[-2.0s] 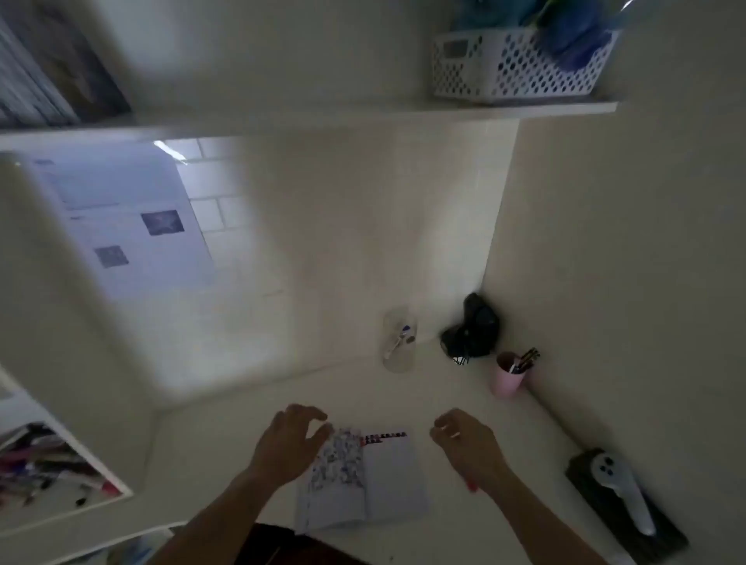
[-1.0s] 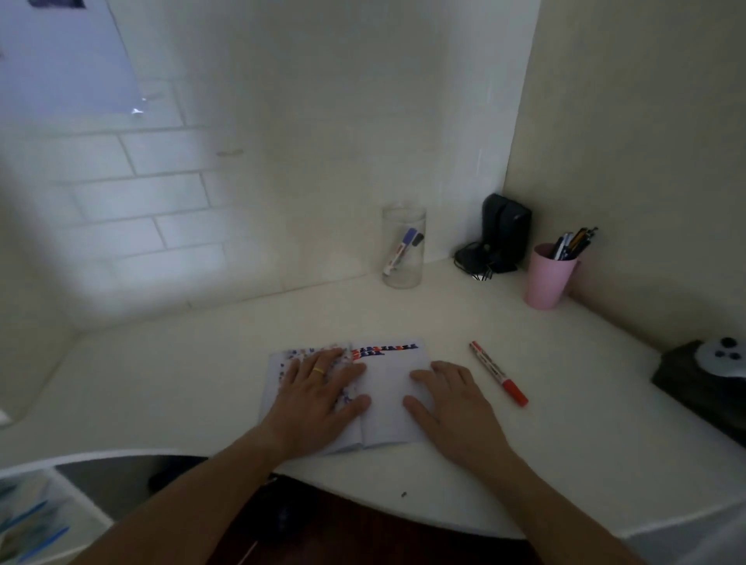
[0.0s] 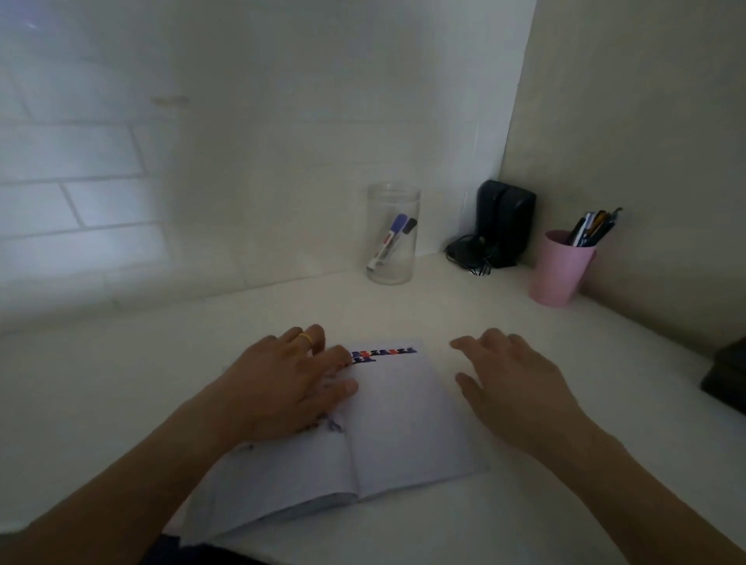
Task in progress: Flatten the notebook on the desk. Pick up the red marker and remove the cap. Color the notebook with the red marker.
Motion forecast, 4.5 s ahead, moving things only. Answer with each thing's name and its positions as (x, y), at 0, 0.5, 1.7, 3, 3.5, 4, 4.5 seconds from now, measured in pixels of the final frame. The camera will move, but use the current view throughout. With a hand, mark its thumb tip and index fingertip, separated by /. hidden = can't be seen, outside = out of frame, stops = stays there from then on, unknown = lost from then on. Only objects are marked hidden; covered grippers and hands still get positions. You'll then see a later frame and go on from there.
red marker with white barrel: (462, 341) (395, 299) (394, 306) (407, 296) (418, 321) (419, 331) (416, 332)
red marker cap: hidden hidden (361, 333) (344, 335) stops
left hand: (353, 380)/(349, 361) (353, 307)/(349, 310) (366, 317)/(360, 323) (341, 344)/(349, 338) (344, 346)/(347, 345) (343, 347)/(339, 346) (342, 348)/(341, 347)
right hand: (461, 370)/(453, 339) (412, 317)/(389, 283) (373, 310)/(366, 321) (393, 304)/(392, 321) (403, 332)/(397, 332) (397, 347)/(394, 349) (394, 347)/(392, 350)

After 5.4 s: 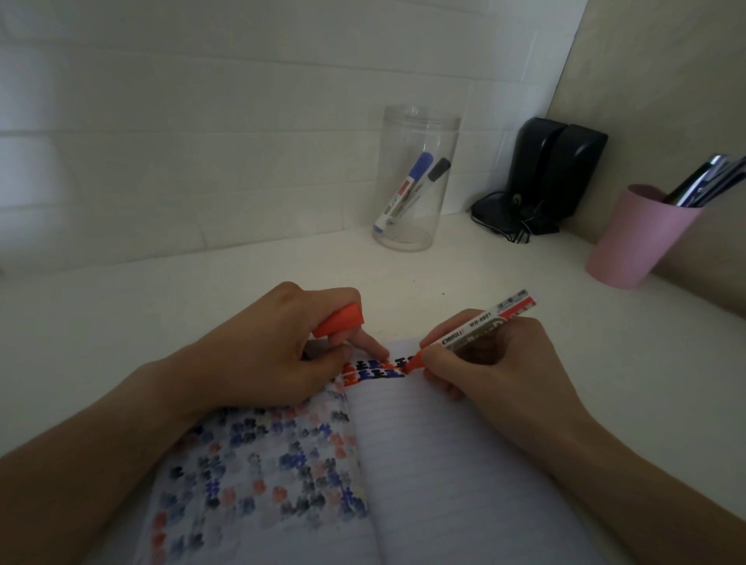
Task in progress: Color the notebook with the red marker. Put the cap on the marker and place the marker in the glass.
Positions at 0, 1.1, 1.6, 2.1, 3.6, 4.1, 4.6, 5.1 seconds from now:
red marker with white barrel: (471, 332) (483, 319) (477, 298) (459, 291) (397, 329) (415, 347) (477, 27) (399, 169)
red marker cap: (339, 320) (339, 320) (334, 269) (346, 283) (360, 293) (430, 289) outside (408, 132)
left hand: (347, 345)/(344, 344) (352, 342)/(351, 342) (329, 269)/(342, 298) (355, 298)/(350, 275) (369, 302)/(375, 276) (357, 293)/(368, 285) (328, 269)/(335, 261) (331, 267)/(337, 253)
right hand: (431, 350)/(424, 351) (434, 332)/(428, 313) (476, 301)/(463, 292) (478, 307)/(461, 289) (402, 357)/(419, 341) (428, 324)/(432, 269) (490, 14)/outside (422, 93)/(415, 102)

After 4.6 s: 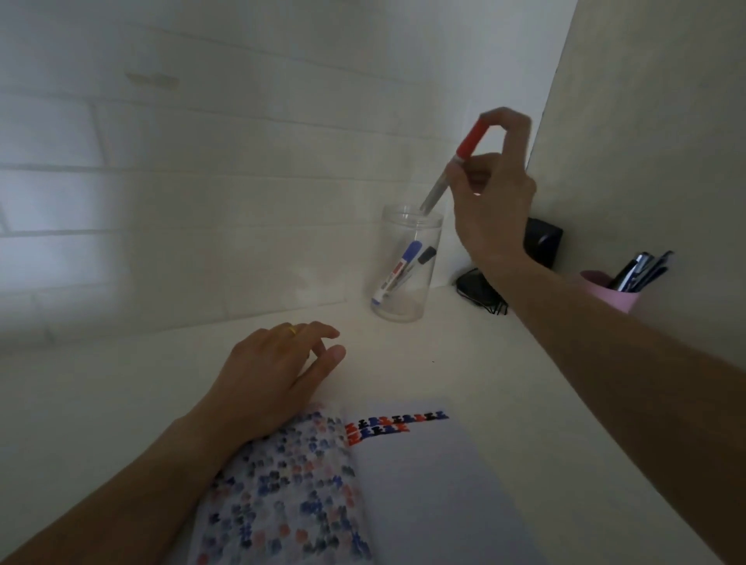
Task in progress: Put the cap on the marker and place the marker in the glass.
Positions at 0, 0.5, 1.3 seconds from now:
red marker with white barrel: (450, 172) (394, 258) (405, 284)
red marker cap: (472, 139) (401, 230) (421, 257)
left hand: (340, 345)/(342, 335) (342, 344)/(344, 329) (367, 384)/(370, 367)
right hand: (459, 164)/(488, 124) (412, 203)/(406, 208) (412, 387)/(413, 375)

